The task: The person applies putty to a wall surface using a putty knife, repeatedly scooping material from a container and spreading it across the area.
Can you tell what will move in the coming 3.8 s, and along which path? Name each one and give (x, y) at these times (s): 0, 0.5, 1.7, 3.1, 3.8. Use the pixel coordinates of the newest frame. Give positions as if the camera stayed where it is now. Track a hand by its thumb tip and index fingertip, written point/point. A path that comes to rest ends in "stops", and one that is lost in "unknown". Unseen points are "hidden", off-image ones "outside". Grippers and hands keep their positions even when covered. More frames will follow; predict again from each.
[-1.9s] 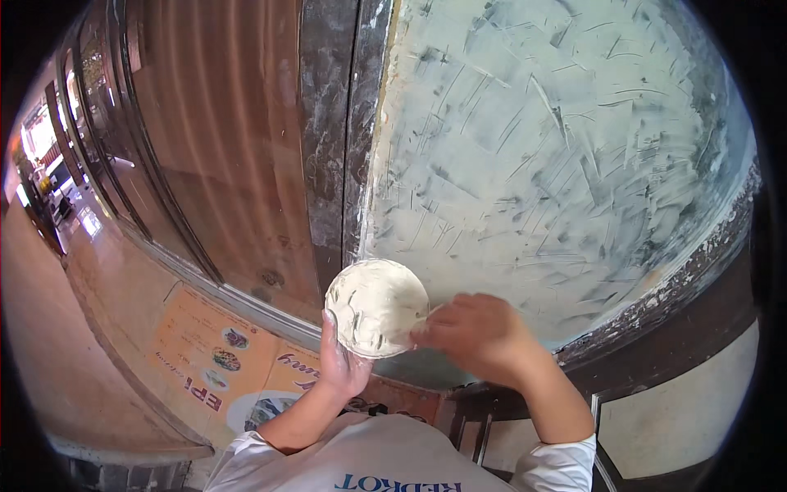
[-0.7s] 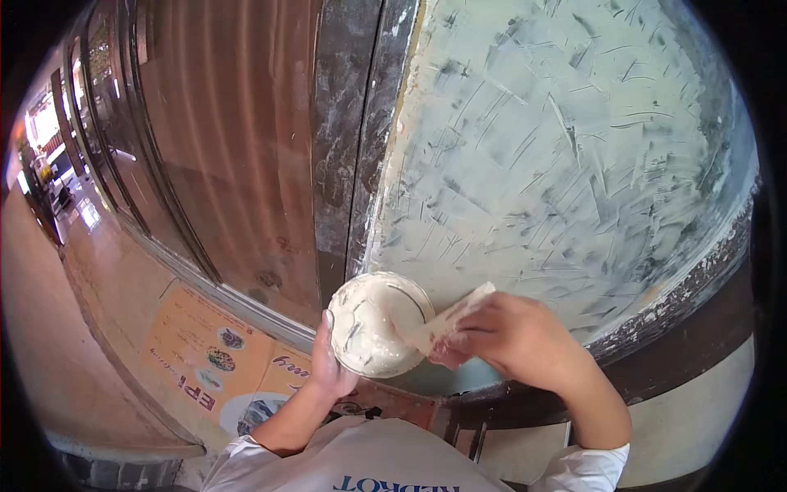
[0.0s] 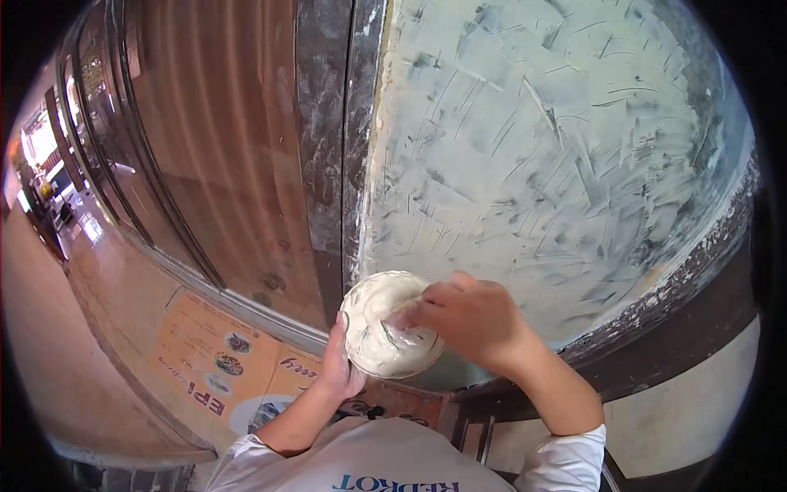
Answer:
round tub of white putty: (392, 325) (393, 325) (393, 321) (383, 325) (393, 347)
red putty scraper: (412, 315) (413, 315) (415, 309) (447, 306) (460, 327)
right hand: (438, 327)/(421, 325) (440, 329)/(420, 326) (446, 326)/(429, 312) (458, 332)/(443, 318) (472, 311)/(463, 290)

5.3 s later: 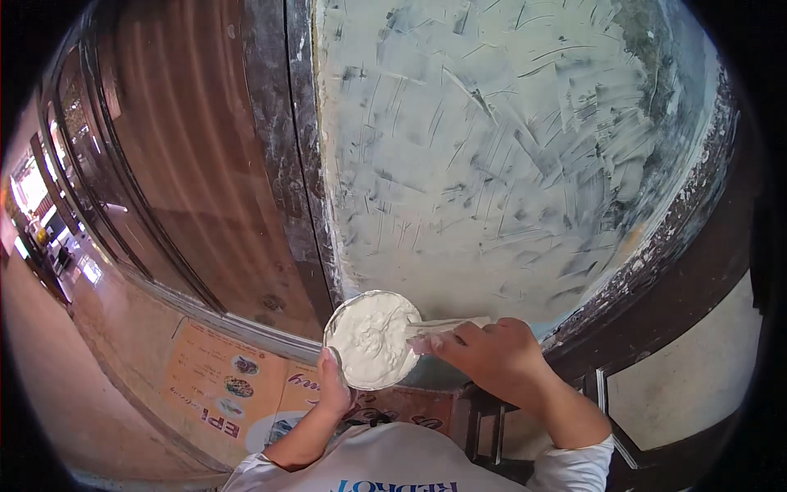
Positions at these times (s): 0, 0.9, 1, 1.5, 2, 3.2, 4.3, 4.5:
round tub of white putty: (374, 339) (389, 351) (388, 352) (387, 348) hidden (401, 340) (418, 337) (428, 336)
red putty scraper: (443, 331) (442, 315) (451, 318) (447, 320) (445, 316) (476, 327) (625, 206) (644, 171)
left hand: (322, 348)/(343, 329) (337, 343)/(363, 329) stops
right hand: (460, 354)/(453, 341) (463, 315)/(464, 296) (469, 310)/(473, 292) (455, 308)/(462, 296) (444, 311)/(456, 296) (489, 332)/(498, 318) (634, 205)/(652, 184) (642, 185)/(663, 168)

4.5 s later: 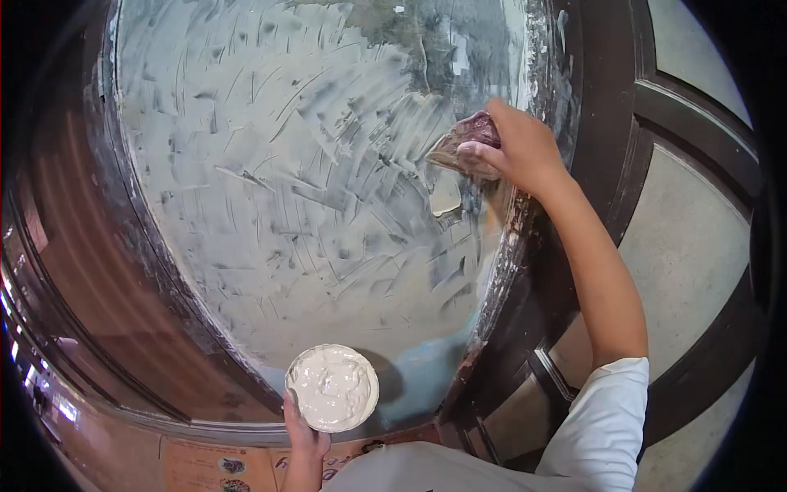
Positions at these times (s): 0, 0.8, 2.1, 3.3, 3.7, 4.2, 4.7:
round tub of white putty: (332, 387) (346, 385) (333, 390) (300, 396) (301, 392) (310, 403) (309, 400)
red putty scraper: (466, 148) (448, 193) (420, 67) (367, 188) (371, 357) (379, 365) (378, 348)
left hand: (284, 389)/(307, 372) (300, 385)/(324, 369) (288, 390)/(312, 374) (255, 393)/(278, 379) (254, 389)/(280, 374) (264, 398)/(292, 384) (263, 404)/(285, 386)
right hand: (470, 162)/(487, 133) (446, 191)/(459, 158) (409, 65)/(448, 46) (364, 179)/(407, 147) (371, 337)/(378, 330) (370, 356)/(374, 346) (382, 346)/(387, 337)

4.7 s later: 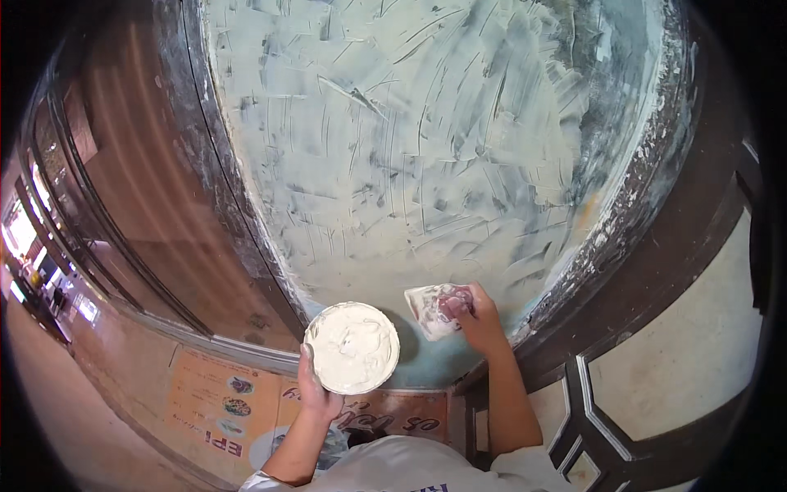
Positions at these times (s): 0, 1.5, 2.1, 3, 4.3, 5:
round tub of white putty: (352, 348) (289, 331) (292, 331) (307, 344) (386, 352) (384, 349)
red putty scraper: (438, 310) (326, 340) (336, 328) (423, 343) (557, 223) (545, 242)
left hand: (303, 344)/(330, 327) (250, 336)/(292, 316) (249, 331)/(296, 318) (263, 339)/(305, 324) (340, 351)/(376, 333) (345, 348)/(377, 330)
right hand: (443, 310)/(449, 300) (331, 317)/(334, 306) (346, 324)/(350, 307) (431, 348)/(432, 339) (574, 236)/(574, 232) (560, 251)/(561, 252)

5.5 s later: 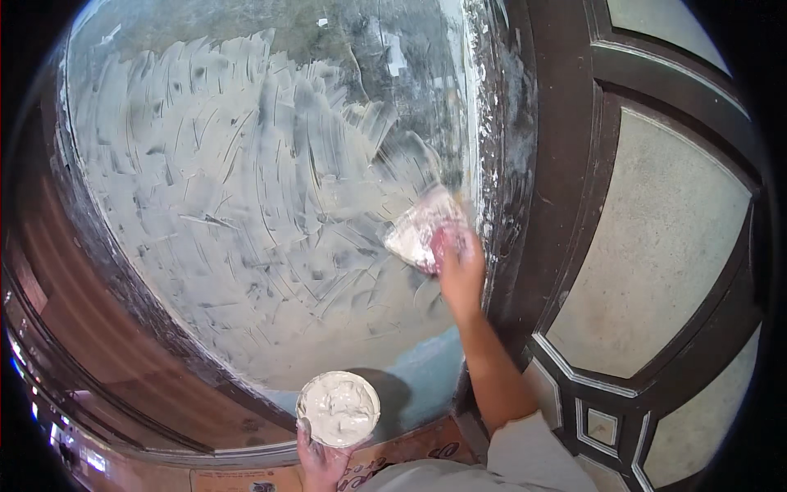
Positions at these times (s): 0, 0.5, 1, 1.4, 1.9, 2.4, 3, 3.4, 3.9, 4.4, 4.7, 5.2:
red putty scraper: (428, 230) (431, 222) (439, 227) (459, 257) (446, 355) (437, 281) (444, 230) (447, 358) (443, 308) (455, 314) (412, 193) (450, 357)
right hand: (449, 237)/(446, 231) (452, 229)/(449, 224) (458, 245)/(456, 237) (470, 270)/(469, 264) (451, 355)/(452, 352) (444, 296)/(444, 293) (456, 256)/(454, 249) (453, 360)/(451, 355) (445, 316)/(444, 310) (466, 326)/(463, 319) (434, 215)/(428, 206) (454, 360)/(453, 353)

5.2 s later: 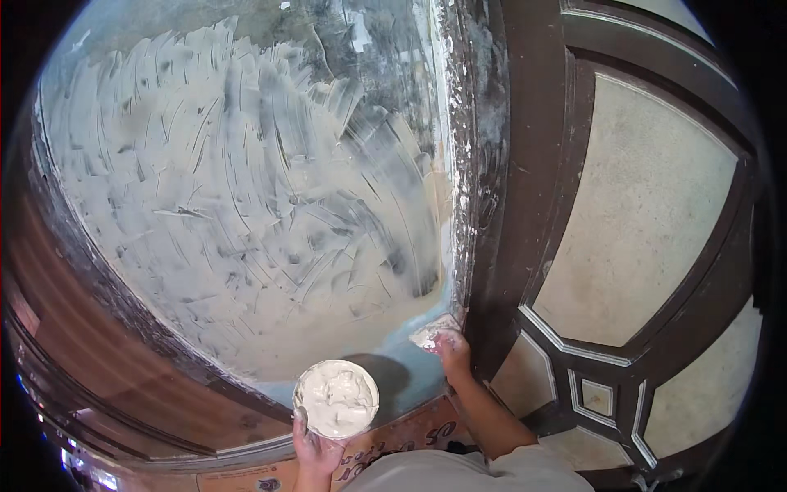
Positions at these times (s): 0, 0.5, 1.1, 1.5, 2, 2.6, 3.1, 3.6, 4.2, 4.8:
round tub of white putty: (336, 399) (323, 408) (305, 422) (301, 423) (320, 411) (320, 405) (347, 388) (337, 394) (334, 397) (316, 413)
red putty scraper: (437, 335) (402, 260) (428, 288) (429, 308) (430, 290) (429, 323) (425, 294) (420, 298) (429, 330) (394, 289)
left hand: (292, 409)/(322, 386) (283, 418)/(309, 393) (266, 428)/(294, 406) (261, 432)/(287, 408) (278, 418)/(308, 397) (280, 414)/(305, 393) (304, 398)/(332, 376) (296, 407)/(321, 383) (293, 410)/(320, 386) (277, 425)/(305, 399)
right hand: (441, 337)/(439, 331) (414, 272)/(413, 266) (441, 301)/(437, 295) (435, 315)/(434, 309) (442, 298)/(456, 280) (436, 319)/(440, 319) (438, 300)/(440, 294) (427, 302)/(434, 292) (435, 327)/(434, 323) (399, 297)/(405, 292)

